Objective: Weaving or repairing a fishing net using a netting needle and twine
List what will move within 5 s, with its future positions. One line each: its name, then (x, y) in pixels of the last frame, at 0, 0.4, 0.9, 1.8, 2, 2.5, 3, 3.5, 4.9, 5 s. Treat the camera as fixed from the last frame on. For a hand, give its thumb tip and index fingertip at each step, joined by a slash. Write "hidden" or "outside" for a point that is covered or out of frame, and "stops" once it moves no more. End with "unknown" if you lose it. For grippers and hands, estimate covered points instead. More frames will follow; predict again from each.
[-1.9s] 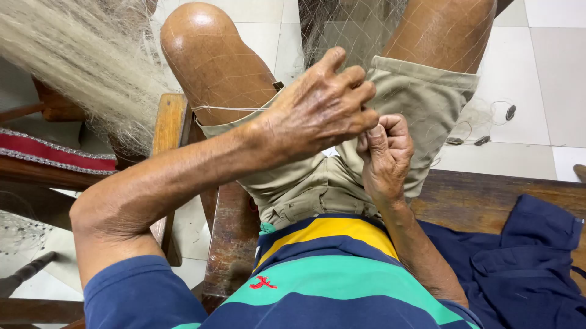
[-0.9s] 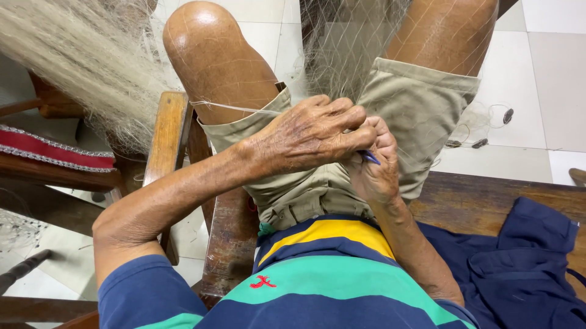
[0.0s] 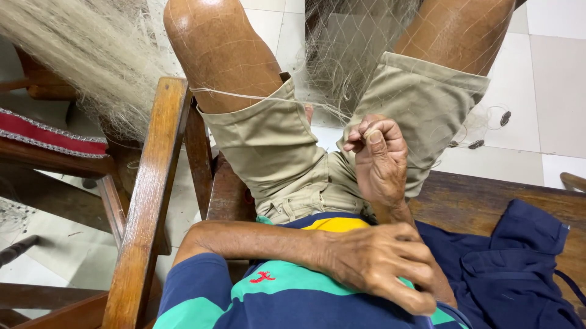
purple netting needle: hidden hidden hidden (336, 134) (331, 135) (325, 135) (319, 135) (318, 135) (324, 128) (325, 127)
nylon fishing net with white edge cord: (353, 59) (346, 60) (341, 59) (348, 62) (347, 62) (343, 63) (340, 62) stops
left hand: (425, 303)/(434, 305) outside outside (363, 133)/(362, 129) (358, 133)/(359, 128) (356, 129)/(357, 131) (338, 126)/(340, 128) (340, 124)/(340, 126) (345, 117)/(346, 119) (347, 116)/(348, 118)
right hand: (374, 135)/(371, 135) (378, 129)/(374, 132) (382, 125)/(376, 128) (376, 133)/(372, 135) (371, 135)/(367, 137) (371, 135)/(362, 135) (366, 142)/(357, 138) (361, 149)/(363, 137) (388, 138)/(388, 143) (388, 138)/(390, 143)

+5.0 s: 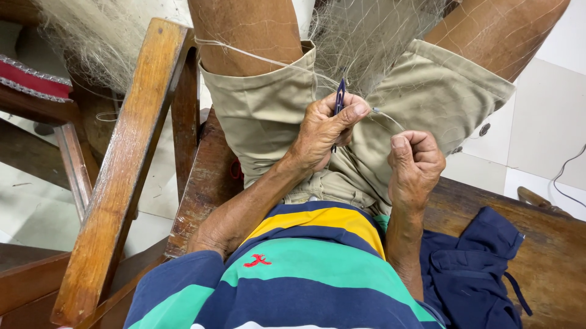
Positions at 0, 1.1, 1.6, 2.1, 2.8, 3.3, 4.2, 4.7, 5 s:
purple netting needle: (338, 112) (335, 110) (298, 127) (280, 135) (344, 107) (340, 102) (327, 122) stops
nylon fishing net with white edge cord: (363, 44) (360, 49) (360, 58) stops
left hand: (365, 104)/(363, 106) (360, 100)/(365, 99) (314, 123)/(330, 129) (297, 127)/(312, 136) (383, 101)/(378, 101) (376, 96)/(374, 99) (351, 105)/(359, 113) (351, 108)/(359, 115) (354, 111)/(360, 118)
right hand: (398, 134)/(398, 139) (398, 132)/(395, 136) (454, 133)/(449, 130) (440, 129)/(440, 124) (405, 154)/(407, 145) (399, 149)/(400, 142) (389, 146)/(386, 134) (381, 145)/(381, 146) (394, 139)/(389, 141)

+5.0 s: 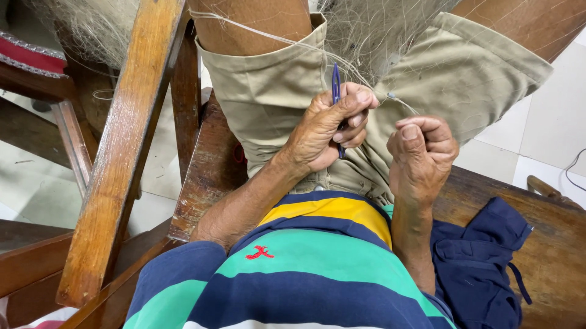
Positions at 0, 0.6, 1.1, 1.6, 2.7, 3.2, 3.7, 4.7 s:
purple netting needle: (338, 108) (332, 105) (340, 96) (339, 114) (388, 132) (367, 120) (367, 121) (377, 127)
nylon fishing net with white edge cord: (374, 31) (372, 30) (379, 30) (379, 31) (402, 26) (403, 23) stops
left hand: (367, 94)/(373, 101) (364, 91)/(369, 95) (373, 78)/(380, 77) (385, 114)/(383, 99) (426, 154)/(422, 146) (413, 129)/(412, 127) (416, 121)/(412, 118) (412, 138)/(414, 128)
right hand: (408, 125)/(402, 127) (408, 121)/(397, 120) (414, 115)/(400, 117) (400, 114)/(391, 114) (445, 136)/(426, 129) (450, 127)/(437, 125) (441, 132)/(438, 132) (417, 129)/(419, 128)

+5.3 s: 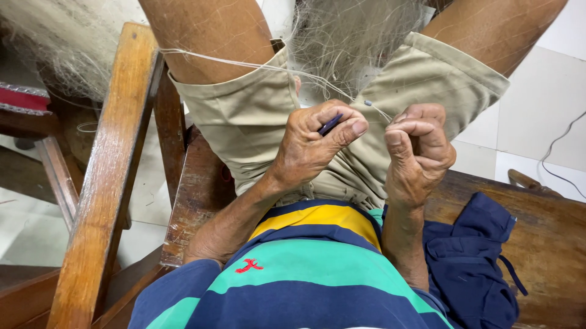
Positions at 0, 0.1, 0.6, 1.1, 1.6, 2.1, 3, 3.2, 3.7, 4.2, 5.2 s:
purple netting needle: (328, 126) (316, 127) (289, 121) (292, 122) (310, 111) (315, 111) (319, 113) (319, 113) (294, 122) (302, 116) (378, 103)
nylon fishing net with white edge cord: (350, 37) (352, 38) (343, 40) (342, 38) (340, 39) (341, 40) (340, 41) (340, 41) (347, 36) (363, 39) (386, 33)
left hand: (366, 122)/(365, 125) (353, 119)/(352, 121) (328, 109)/(328, 114) (329, 113)/(329, 118) (342, 94)/(344, 102) (342, 96)/(345, 105) (343, 102)/(341, 114) (343, 102)/(343, 114) (315, 118)/(316, 106) (329, 136)/(335, 89) (379, 86)/(371, 88)
right hand: (390, 127)/(392, 126) (394, 123)/(389, 123) (361, 95)/(352, 68) (368, 65)/(356, 59) (371, 78)/(363, 77) (368, 92)/(362, 93) (362, 99)/(358, 100) (362, 100)/(357, 100) (376, 98)/(371, 100) (382, 109)/(377, 108) (389, 111)/(381, 115)

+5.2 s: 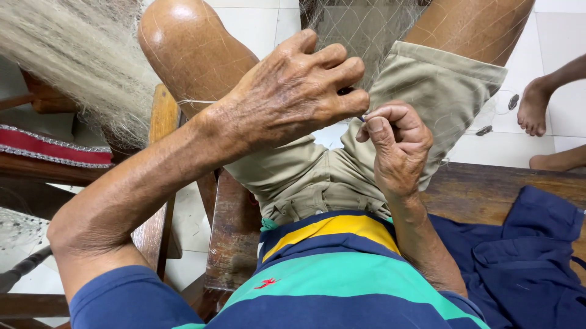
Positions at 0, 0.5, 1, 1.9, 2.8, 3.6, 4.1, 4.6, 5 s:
purple netting needle: (355, 111) (368, 131) (391, 196) (322, 142) (323, 141) (335, 147) (348, 175) (382, 267) (403, 289)
nylon fishing net with white edge cord: (357, 48) (348, 46) (340, 51) (327, 56) (323, 58) (336, 53) (332, 52) stops
left hand: (353, 96)/(346, 100) (354, 114)/(370, 114) (402, 228)/(420, 223) (322, 147)/(320, 142) (325, 139)/(329, 136) (343, 156)/(349, 123) (358, 189)/(369, 168) (399, 300)/(414, 298) (413, 317)/(449, 322)
right hand: (374, 117)/(370, 121) (359, 122)/(363, 117) (356, 112)/(352, 115) (364, 118)/(361, 122) (385, 120)/(379, 123) (371, 112)/(370, 117) (362, 114)/(362, 118) (365, 122)/(365, 123) (373, 119)/(371, 119)

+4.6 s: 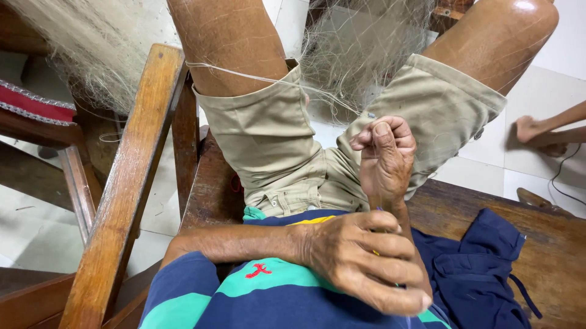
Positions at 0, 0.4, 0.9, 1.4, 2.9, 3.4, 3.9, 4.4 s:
purple netting needle: (394, 270) (407, 292) (422, 317) (435, 303) hidden hidden hidden hidden
left hand: (410, 302)/(423, 301) (407, 318)/(438, 325) (409, 315)/(432, 319) (423, 303)/(443, 310) (430, 307)/(425, 319) (430, 311)/(425, 321) (433, 313)/(433, 321) (426, 303)/(429, 312)
right hand: (381, 128)/(378, 128) (388, 125)/(385, 126) (389, 129)/(387, 130) (390, 119)/(388, 122) (396, 110)/(396, 112) (390, 102)/(389, 102) stops

